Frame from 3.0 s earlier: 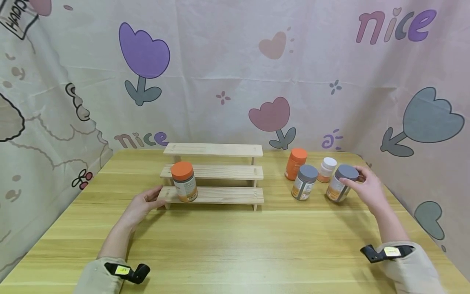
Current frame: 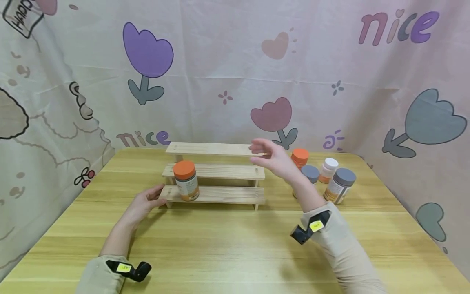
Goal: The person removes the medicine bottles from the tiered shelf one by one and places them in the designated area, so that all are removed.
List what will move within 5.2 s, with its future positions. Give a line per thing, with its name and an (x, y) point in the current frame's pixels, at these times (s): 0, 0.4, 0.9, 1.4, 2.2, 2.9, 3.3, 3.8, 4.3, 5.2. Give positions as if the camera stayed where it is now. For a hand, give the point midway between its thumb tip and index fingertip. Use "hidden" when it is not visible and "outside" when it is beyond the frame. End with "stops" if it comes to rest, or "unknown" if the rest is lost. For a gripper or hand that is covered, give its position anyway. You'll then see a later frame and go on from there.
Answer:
orange-capped bottle with white label: (187, 180) (187, 180) (187, 180) (187, 180) (196, 185) (234, 182) (261, 182) (295, 183) (333, 186) (373, 191)
right hand: (246, 150) (214, 154) (191, 165) (176, 172) (186, 177) (228, 173) (256, 172) (293, 173) (335, 176) (379, 181)

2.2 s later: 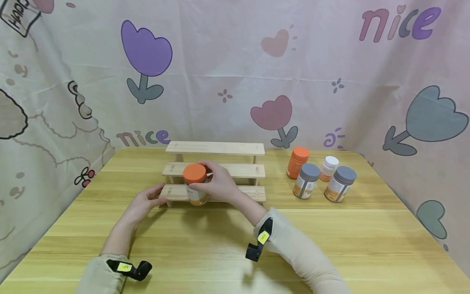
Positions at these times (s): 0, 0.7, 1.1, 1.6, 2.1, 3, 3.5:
orange-capped bottle with white label: (196, 185) (234, 181) (261, 181) (296, 181) (334, 185) (374, 189) (373, 188)
right hand: (186, 177) (228, 172) (256, 171) (293, 171) (336, 175) (379, 180) (380, 179)

